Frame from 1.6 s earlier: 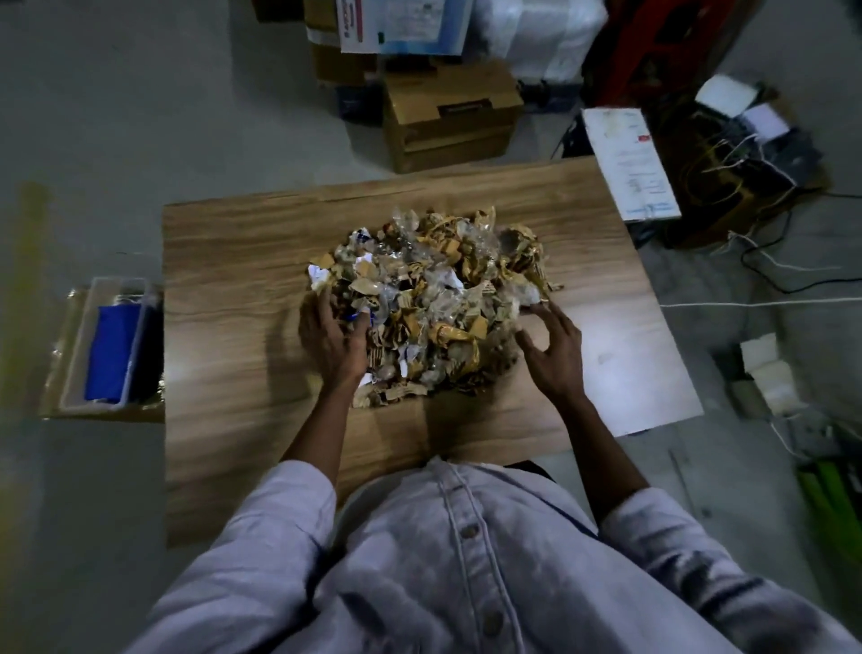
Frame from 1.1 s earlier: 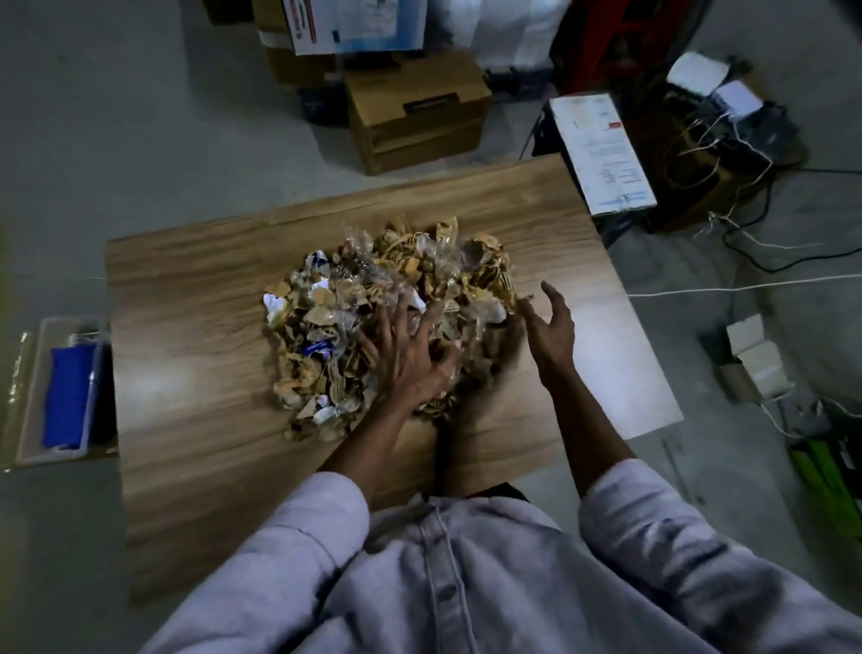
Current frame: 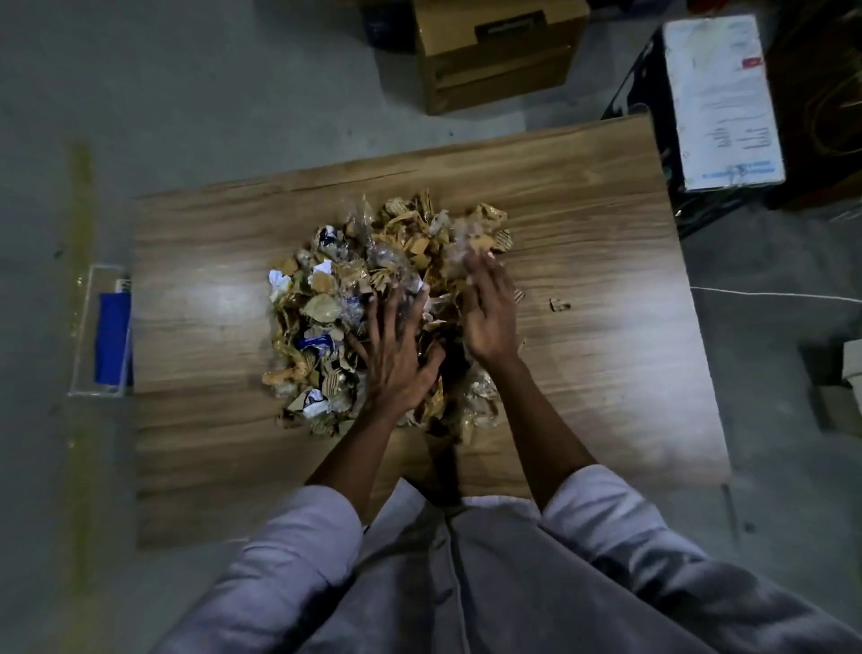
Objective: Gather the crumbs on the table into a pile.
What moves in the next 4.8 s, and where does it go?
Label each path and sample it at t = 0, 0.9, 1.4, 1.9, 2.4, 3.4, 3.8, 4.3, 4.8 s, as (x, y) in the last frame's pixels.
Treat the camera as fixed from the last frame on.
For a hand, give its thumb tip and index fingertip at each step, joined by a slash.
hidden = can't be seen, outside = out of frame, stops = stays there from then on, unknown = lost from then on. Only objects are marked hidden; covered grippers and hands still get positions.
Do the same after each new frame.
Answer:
pile of cardboard and plastic scraps: (380, 310) (385, 311) (386, 315) (386, 320) (387, 324) (391, 344) (384, 326) (375, 321) (367, 326)
left hand: (443, 347)/(419, 289) (442, 346)/(419, 298) (438, 360)/(414, 306) (443, 367)/(430, 310) (462, 457)/(449, 390) (328, 417)/(279, 435) (391, 405)/(415, 418) (408, 405)/(436, 411) (405, 377)/(401, 356)
right hand: (469, 275)/(470, 254) (417, 242)/(433, 218) (424, 281)/(432, 257) (499, 354)/(500, 330) (473, 405)/(513, 372) (517, 383)/(553, 362) (451, 401)/(462, 383) (426, 410)/(433, 391) (413, 420)/(432, 385)

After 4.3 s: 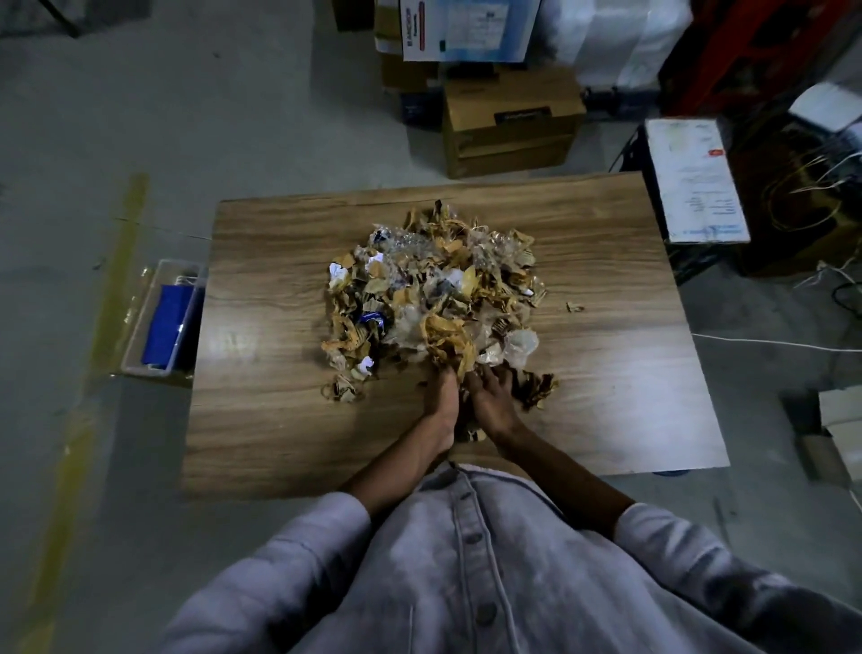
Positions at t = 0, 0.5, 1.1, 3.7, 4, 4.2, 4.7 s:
handful of cardboard and plastic scraps: hidden (471, 344) (484, 326) hidden (510, 335) (511, 342) (514, 344)
left hand: (454, 364)/(474, 377) (463, 324)/(451, 324) (471, 278)/(474, 303) unknown
right hand: (469, 370)/(471, 362) (464, 367)/(478, 343) (496, 341)/(483, 318) unknown

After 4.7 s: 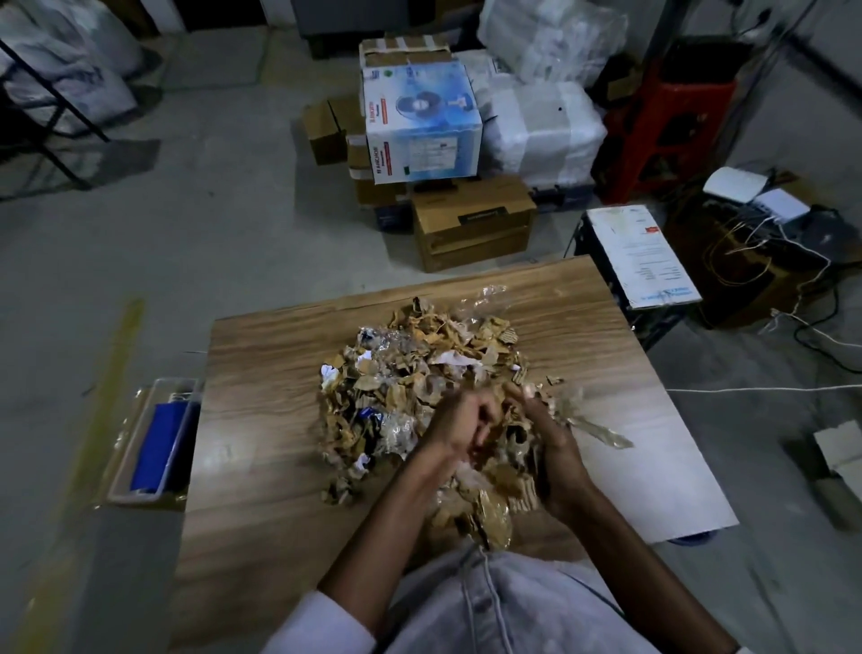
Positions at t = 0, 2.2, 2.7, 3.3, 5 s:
handful of cardboard and plastic scraps: (498, 425) (456, 367) (494, 403) (496, 398) (464, 402)
left hand: (492, 407)/(499, 413) (486, 371)/(453, 364) (473, 411)/(500, 405) (468, 366)/(507, 366) (452, 367)/(465, 370)
right hand: (523, 394)/(493, 410) (565, 354)/(533, 339) (455, 408)/(479, 349) (461, 397)/(488, 374) (469, 372)/(471, 364)

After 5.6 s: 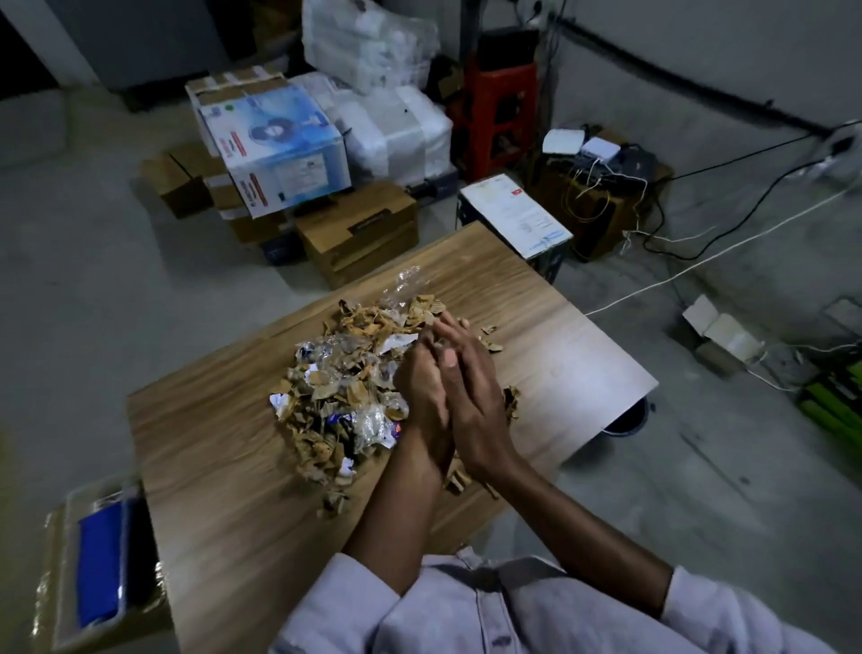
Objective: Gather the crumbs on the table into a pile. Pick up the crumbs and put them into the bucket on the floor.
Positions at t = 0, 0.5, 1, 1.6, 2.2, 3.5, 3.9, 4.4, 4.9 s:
handful of cardboard and plastic scraps: (442, 367) (664, 507) (785, 491) (788, 349) (695, 364) hidden hidden hidden hidden
left hand: (440, 337)/(460, 340) (671, 471)/(690, 486) (760, 456)/(778, 464) (788, 318)/(778, 335) (687, 344)/(685, 348) (676, 318)/(673, 329) (606, 322)/(611, 323) (494, 461)/(510, 457) (462, 429)/(468, 421)
right hand: (448, 351)/(437, 324) (646, 469)/(640, 474) (808, 464)/(787, 456) (828, 331)/(817, 329) (704, 351)/(692, 350) (700, 328)/(685, 329) (647, 323)/(634, 317) (544, 385)/(534, 382) (513, 384)/(503, 379)

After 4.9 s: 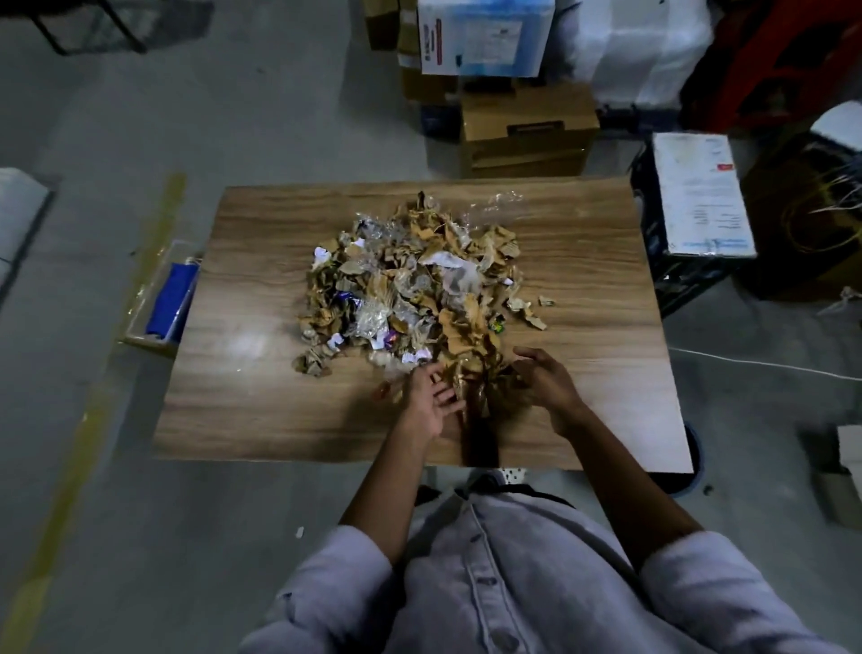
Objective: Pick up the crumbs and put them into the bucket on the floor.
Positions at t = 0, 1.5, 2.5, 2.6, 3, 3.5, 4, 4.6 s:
handful of cardboard and plastic scraps: hidden (407, 322) (456, 338) (460, 336) (455, 348) (473, 335) (396, 319) (406, 321)
left hand: (431, 374)/(447, 372) (395, 295)/(420, 316) (437, 369)/(460, 326) (439, 375)/(456, 323) (423, 384)/(461, 316) (381, 347)/(408, 347) (386, 285)/(420, 295) (380, 276)/(410, 298)
right hand: (517, 368)/(512, 356) (400, 297)/(433, 287) (459, 323)/(433, 328) (467, 317)/(444, 323) (486, 325)/(453, 322) (504, 313)/(484, 320) (416, 284)/(408, 287) (393, 317)/(394, 315)

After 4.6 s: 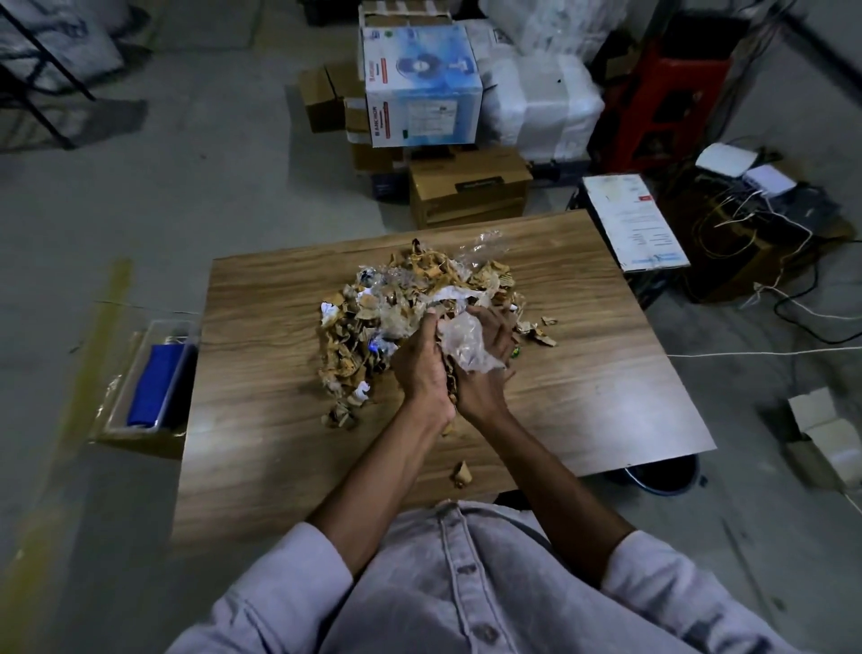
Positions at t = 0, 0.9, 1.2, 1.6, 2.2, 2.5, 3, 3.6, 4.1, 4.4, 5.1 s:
handful of cardboard and plastic scraps: (462, 345) (424, 368) (419, 359) (414, 365) (416, 399) (418, 397) (404, 381) (409, 386) (406, 412) (401, 416) (429, 383)
left hand: (443, 304)/(454, 327) (404, 325)/(418, 350) (416, 333)/(437, 334) (397, 329)/(418, 351) (414, 348)/(429, 361) (405, 348)/(431, 362) unknown
right hand: (452, 343)/(445, 344) (429, 351)/(419, 330) (423, 357)/(423, 320) (415, 366)/(412, 331) (471, 316)/(443, 321) (417, 354)/(395, 349) (403, 358)/(391, 334) (425, 338)/(408, 316) (447, 487)/(448, 461) (471, 411)/(476, 396) (449, 362)/(428, 363)

